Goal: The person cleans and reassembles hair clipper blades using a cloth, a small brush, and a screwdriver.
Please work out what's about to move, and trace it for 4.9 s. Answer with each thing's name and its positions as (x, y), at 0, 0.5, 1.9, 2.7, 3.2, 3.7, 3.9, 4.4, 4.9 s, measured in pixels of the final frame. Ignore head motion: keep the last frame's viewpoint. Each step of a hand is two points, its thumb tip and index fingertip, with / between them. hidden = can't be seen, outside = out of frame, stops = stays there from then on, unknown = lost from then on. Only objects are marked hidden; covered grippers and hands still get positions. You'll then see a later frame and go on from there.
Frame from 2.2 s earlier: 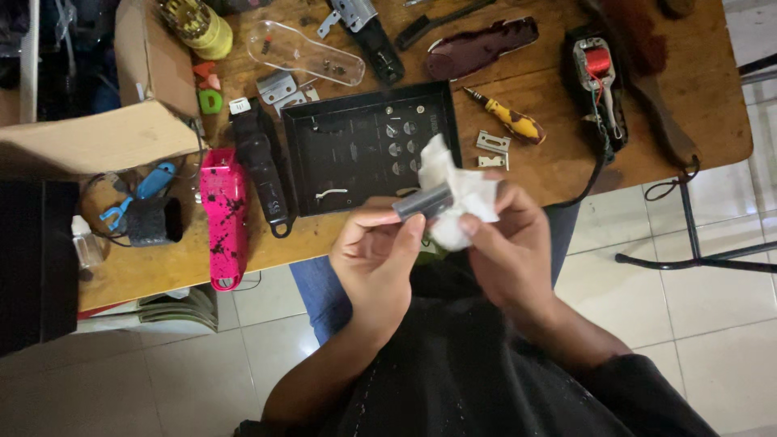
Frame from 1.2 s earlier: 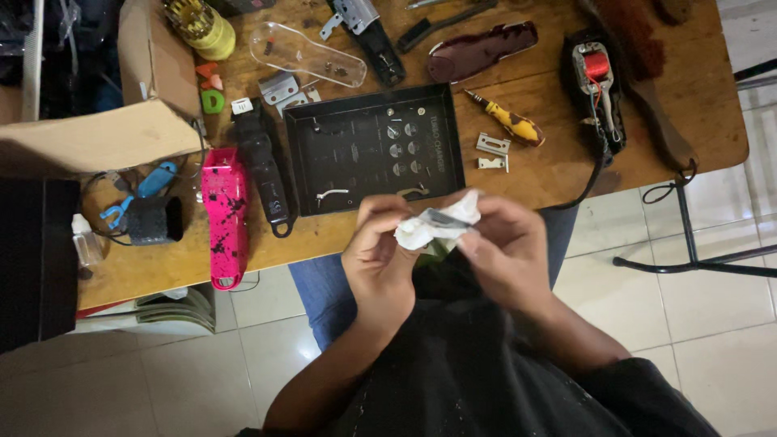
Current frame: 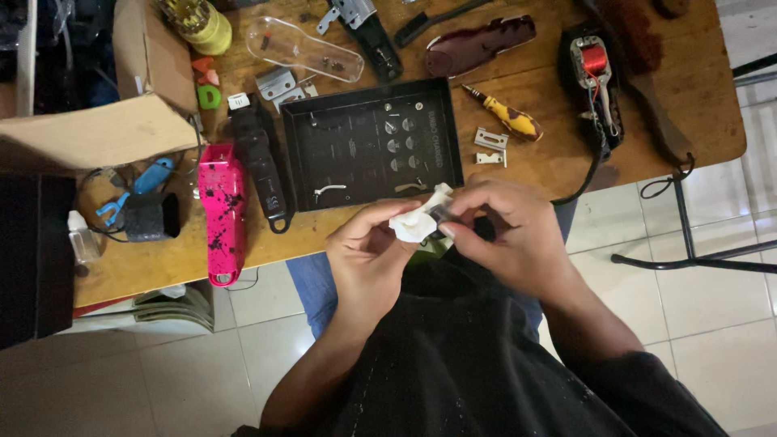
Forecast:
white tissue: (419, 220) (437, 209) (431, 198) (428, 189) (511, 200) (476, 209) (521, 235) (457, 203) (525, 203)
large toothed clipper blade: (442, 215) (460, 211) (449, 220) (471, 219) (425, 234) (453, 265) (404, 235) (402, 215) (429, 195)
left hand: (420, 232)/(412, 205) (415, 221)/(417, 201) (454, 233)/(453, 215) (447, 223)/(463, 209) (430, 256)/(422, 258) (447, 271)/(438, 267) (398, 241)/(386, 229) (398, 224)/(388, 212) (420, 208)/(422, 196)
right hand: (446, 229)/(452, 215) (455, 224)/(462, 210) (480, 224)/(473, 210) (435, 201)/(450, 181) (537, 210)/(532, 186) (487, 231)/(471, 217) (504, 212)/(480, 206) (468, 189)/(447, 173) (543, 177)/(520, 171)

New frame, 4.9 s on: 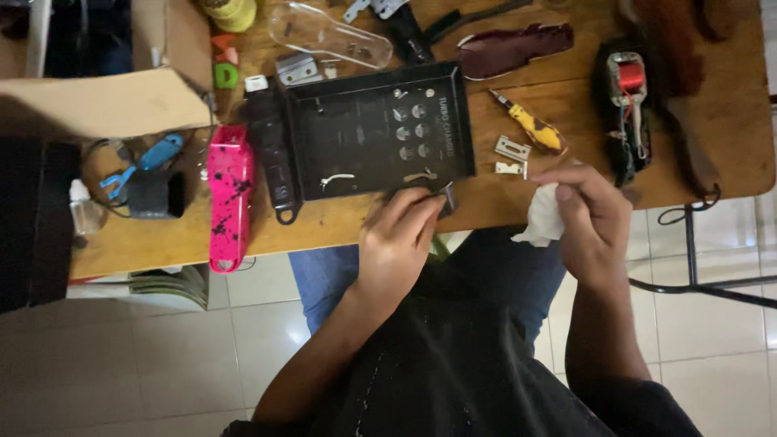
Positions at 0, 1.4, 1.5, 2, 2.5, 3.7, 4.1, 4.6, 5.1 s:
white tissue: (543, 216) (559, 182) (571, 190) (534, 248) (524, 248) (480, 242) (486, 231) (502, 198) (475, 227)
large toothed clipper blade: (446, 198) (484, 189) stops
small metal bracket: (510, 169) (532, 168) (532, 183) (504, 261) (474, 256) (475, 227) (475, 231) (457, 221) (504, 232)
left hand: (434, 209)/(437, 198) (489, 226)/(491, 212) (489, 232)/(488, 213) (494, 271)/(495, 229) (481, 278)/(478, 224) (472, 256)/(464, 206) (470, 250)/(461, 204) (452, 248)/(428, 188) (480, 230)/(478, 192)
right hand: (565, 191)/(541, 182) (534, 166)/(546, 163) (540, 173)/(547, 168) (492, 236)/(505, 230) (500, 241)/(496, 223) (487, 247)/(481, 232) (487, 238)/(488, 223) (510, 211)/(516, 194) (497, 221)/(492, 212)

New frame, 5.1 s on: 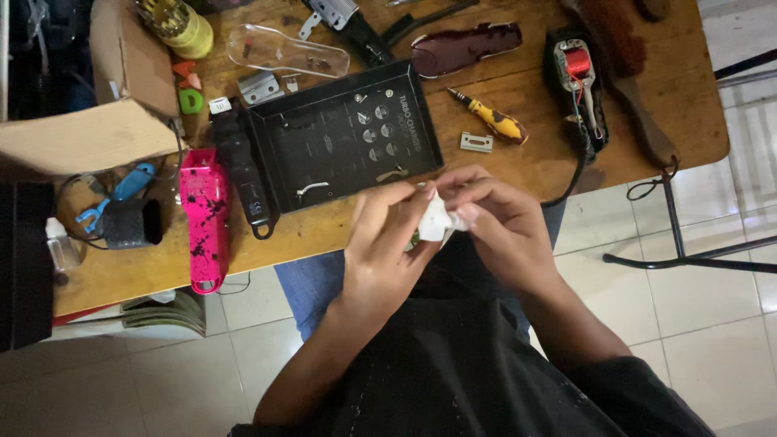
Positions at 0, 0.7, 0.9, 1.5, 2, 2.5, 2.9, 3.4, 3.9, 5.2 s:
white tissue: (437, 220) (429, 217) (431, 224) (470, 214) (591, 222) (740, 292) (746, 319) outside (766, 355) (747, 331)
small metal bracket: (453, 217) (434, 206) (439, 206) (455, 206) (596, 211) hidden hidden hidden hidden hidden
left hand: (444, 223)/(432, 185) (433, 228)/(428, 201) (425, 227)/(425, 205) (456, 223)/(451, 205) (567, 207)/(570, 197) (735, 297)/(758, 289) (735, 303)/(758, 299) outside outside (719, 306)/(743, 298)
right hand: (459, 212)/(452, 203) (446, 220)/(452, 210) (441, 225)/(441, 203) (465, 227)/(473, 204) (608, 233)/(619, 215) (713, 291)/(741, 293) (757, 324)/(770, 320) (776, 345)/outside outside (742, 334)/(776, 331)

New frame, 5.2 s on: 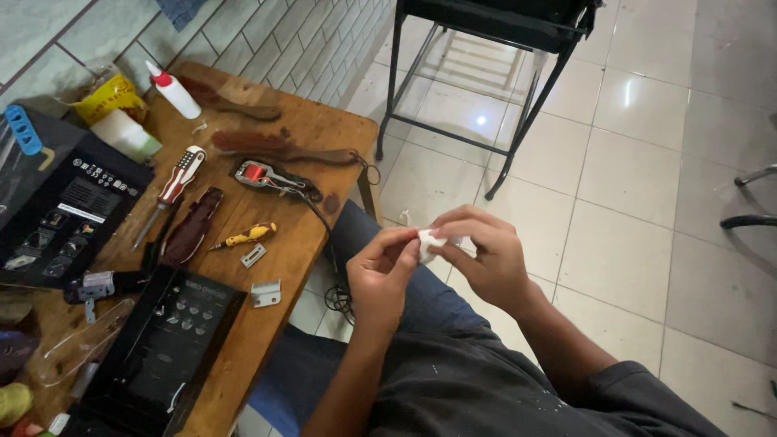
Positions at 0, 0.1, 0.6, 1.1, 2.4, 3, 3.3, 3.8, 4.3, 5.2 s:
white tissue: (430, 244) (427, 252) (424, 246) (414, 250) (355, 278) (291, 324) (275, 333) (234, 344) (245, 356) (302, 251)
small metal bracket: hidden hidden hidden hidden hidden (277, 337) (256, 352) (238, 374) (217, 366) (245, 324)
left hand: (415, 244)/(419, 228) (413, 251)/(417, 234) (403, 265)/(396, 254) (399, 281)/(390, 268) (340, 304)/(323, 295) (281, 350)/(273, 342) (266, 365)/(255, 360) (254, 383)/(239, 375) (220, 378)/(211, 374) (251, 336)/(236, 327)
right hand: (434, 246)/(433, 232) (431, 256)/(429, 241) (429, 234)/(421, 233) (413, 228)/(400, 241) (347, 267)/(340, 267) (298, 323)/(271, 317) (285, 322)/(256, 320) (243, 341)/(215, 347) (252, 334)/(223, 346) (310, 250)/(295, 238)

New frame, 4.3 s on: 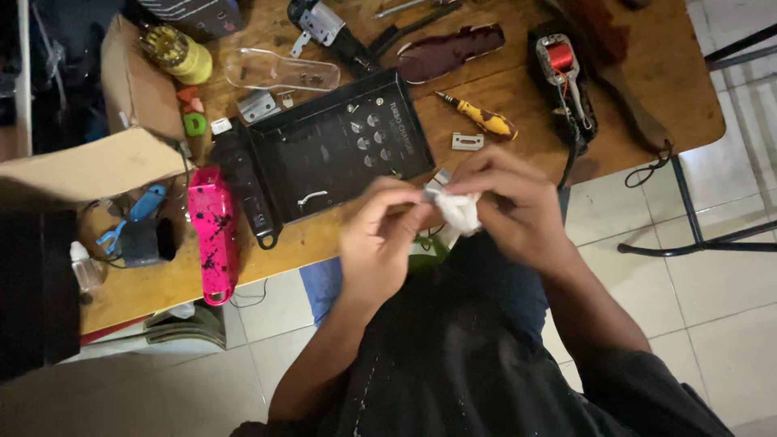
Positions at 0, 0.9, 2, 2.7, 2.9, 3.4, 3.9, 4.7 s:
white tissue: (459, 210) (595, 165) (636, 198) (588, 211) (549, 216) (526, 179) (469, 168) (552, 198)
small metal bracket: (431, 193) (488, 180) hidden hidden hidden hidden hidden hidden
small slotted clipper blade: (467, 141) (467, 141) hidden (550, 182) (518, 184) (448, 174) (448, 177) (507, 168)
left hand: (426, 207)/(424, 197) (475, 196)/(478, 178) (566, 175)/(580, 153) (569, 185)/(588, 157) (546, 215)/(540, 160) (452, 192)/(445, 138) (460, 198)/(450, 152) (529, 185)/(527, 141)
right hand: (477, 194)/(455, 184) (604, 171)/(608, 145) (651, 190)/(646, 167) (576, 183)/(565, 193) (542, 182)/(532, 194) (523, 171)/(529, 141) (474, 188)/(470, 163) (576, 197)/(559, 159)

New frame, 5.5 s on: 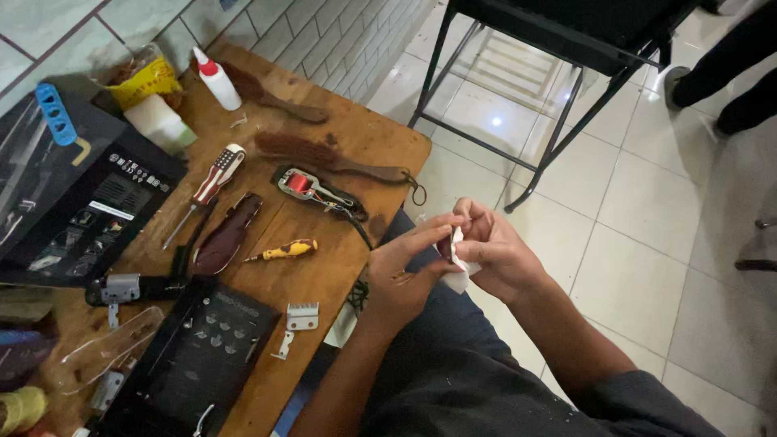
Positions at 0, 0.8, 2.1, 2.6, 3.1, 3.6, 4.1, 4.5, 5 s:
white tissue: (456, 260) (470, 240) (455, 233) (443, 248) (445, 251) (460, 265) (438, 269) (441, 271) (448, 266)
small slotted clipper blade: (448, 246) (464, 239) (432, 236) (439, 245) (440, 249) (459, 256) (454, 257) (451, 258) (446, 260)
left hand: (461, 264)/(448, 226) (471, 263)/(458, 225) (419, 245)/(423, 241) (433, 252)/(419, 220) (440, 261)/(431, 241) (451, 291)/(427, 246) (432, 267)/(427, 260) (437, 266)/(428, 258) (443, 274)/(429, 256)
right hand: (464, 247)/(464, 226) (485, 231)/(478, 218) (496, 223)/(487, 219) (455, 246)/(454, 234) (459, 249)/(464, 242) (472, 254)/(464, 253) (443, 267)/(440, 261) (444, 271)/(446, 261) (454, 261)/(449, 257)

